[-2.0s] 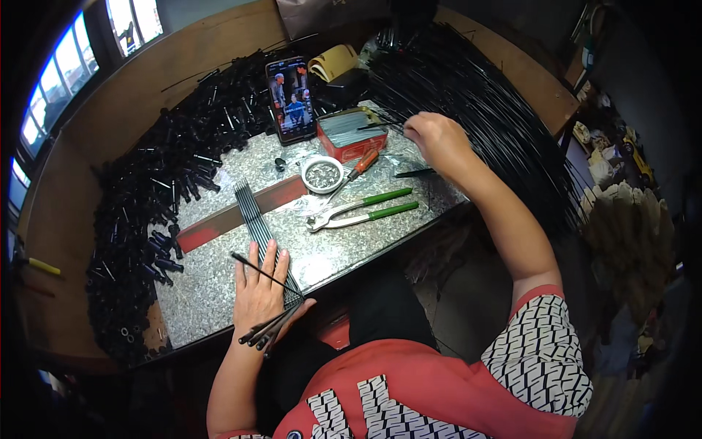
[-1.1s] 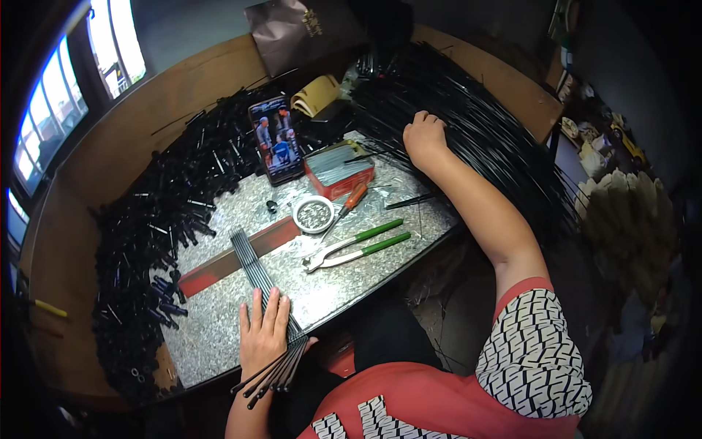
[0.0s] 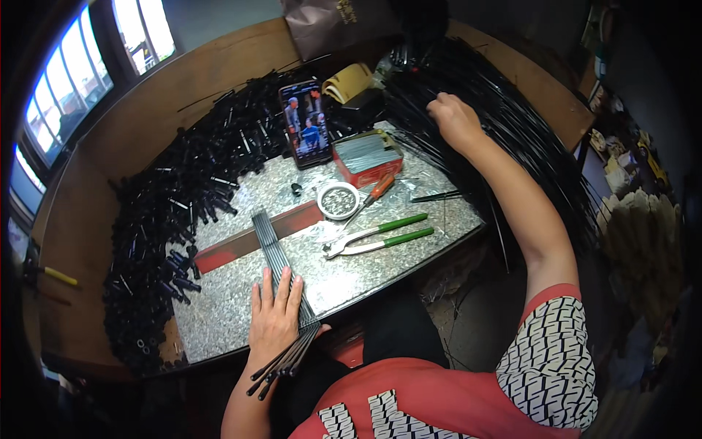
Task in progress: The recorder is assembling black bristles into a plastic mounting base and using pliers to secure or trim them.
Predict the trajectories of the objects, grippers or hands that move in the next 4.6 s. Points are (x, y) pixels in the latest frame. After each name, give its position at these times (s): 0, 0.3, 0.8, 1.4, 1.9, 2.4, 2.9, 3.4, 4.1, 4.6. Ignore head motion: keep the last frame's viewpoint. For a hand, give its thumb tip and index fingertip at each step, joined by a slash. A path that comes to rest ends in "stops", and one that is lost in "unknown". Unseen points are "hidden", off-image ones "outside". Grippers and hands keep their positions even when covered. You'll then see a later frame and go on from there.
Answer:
thin silver wire pin: hidden hidden (357, 136) (280, 206) (279, 204) (280, 204) (276, 207) (276, 205) (268, 208) (266, 210)
left hand: (323, 329)/(295, 280) (328, 329)/(297, 279) (302, 317)/(303, 275) (297, 312)/(302, 275) (293, 313)/(300, 275) (307, 314)/(299, 276) unknown
right hand: (436, 113)/(434, 111) (377, 152)/(378, 152) (372, 142)/(374, 136) (298, 204)/(291, 201) (299, 201)/(298, 198) (301, 201)/(294, 197) (297, 204)/(290, 200) (296, 202)/(293, 198) (288, 202)/(286, 199) (289, 204)/(285, 201)

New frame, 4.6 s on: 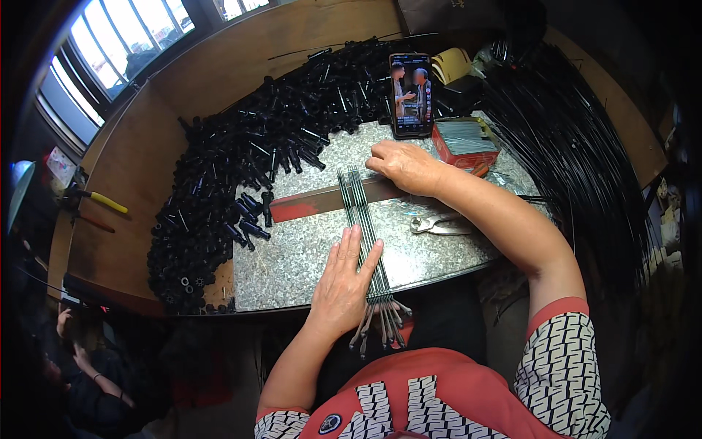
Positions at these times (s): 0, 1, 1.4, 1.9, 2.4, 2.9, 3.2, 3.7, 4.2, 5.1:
thin silver wire pin: hidden hidden hidden hidden hidden hidden (431, 120) (363, 169) stops
left hand: (370, 292)/(381, 241) (391, 300)/(379, 241) (361, 284)/(383, 244) (362, 279)/(382, 241) unknown
right hand: (382, 170)/(379, 166) (380, 173)/(368, 170) (412, 143)/(404, 139) (484, 138)/(481, 138) (485, 138)/(484, 138) (488, 139)/(488, 136) (457, 132)/(448, 123) (389, 170)/(375, 162) stops

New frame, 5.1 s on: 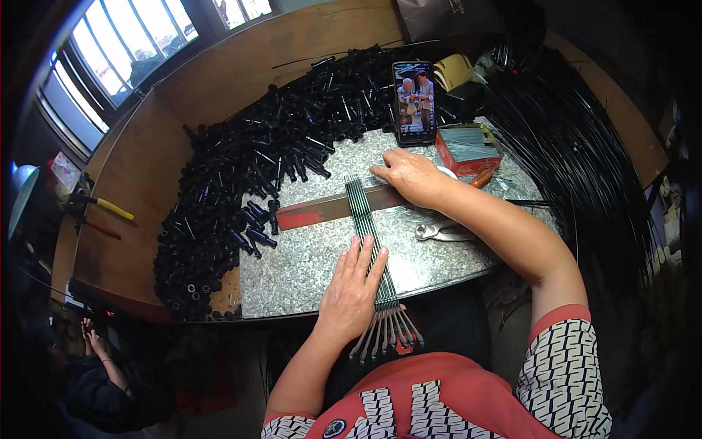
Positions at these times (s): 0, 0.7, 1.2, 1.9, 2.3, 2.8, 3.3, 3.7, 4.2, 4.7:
bundle of black metal ribs: hidden (370, 247) (370, 247) (370, 247) (371, 247) (372, 247) (370, 246) (374, 264) (375, 285) (380, 288)
thin silver wire pin: hidden hidden hidden hidden hidden hidden hidden hidden (439, 192) (416, 281)
right hand: (390, 178)/(378, 170) (390, 177)/(382, 171) (390, 177)/(380, 172) (382, 175)/(365, 167) (380, 175)/(362, 167) (384, 177)/(360, 170) (479, 146)/(477, 148) (481, 142)/(481, 137) (467, 207)/(450, 191) (454, 283)/(433, 277)

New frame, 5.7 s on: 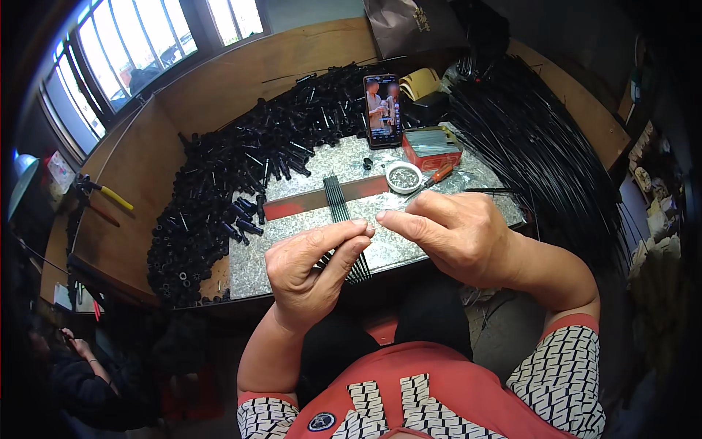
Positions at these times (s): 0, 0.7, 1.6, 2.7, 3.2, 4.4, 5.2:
bundle of black metal ribs: (344, 228) (346, 228) (344, 232) (342, 233) (341, 232) (343, 234) (317, 166)
thin silver wire pin: (373, 222) (372, 222) (378, 225) (335, 263) (334, 252) (330, 274) hidden
left hand: (355, 237)/(360, 224) (363, 238)/(360, 222) (368, 240)/(367, 221) (392, 284)/(383, 247) (380, 282)/(368, 241) (388, 293)/(381, 265) (363, 252)/(351, 214)
right hand: (417, 230)/(383, 213) (419, 230)/(386, 215) (418, 215)/(404, 204) (393, 259)/(363, 241) (402, 246)/(349, 243) (369, 271)/(337, 249) (331, 35)/(322, 18)

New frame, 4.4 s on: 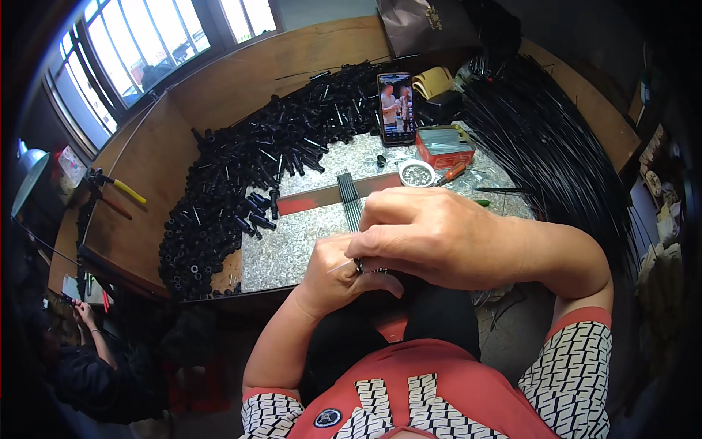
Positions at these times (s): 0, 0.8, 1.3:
bundle of black metal ribs: (358, 228) (334, 160) (332, 176)
left hand: (400, 288)/(393, 260) (376, 246)/(365, 209) (349, 189)/(351, 199)
right hand: (382, 264)/(352, 241) (349, 34)/(340, 17) unknown

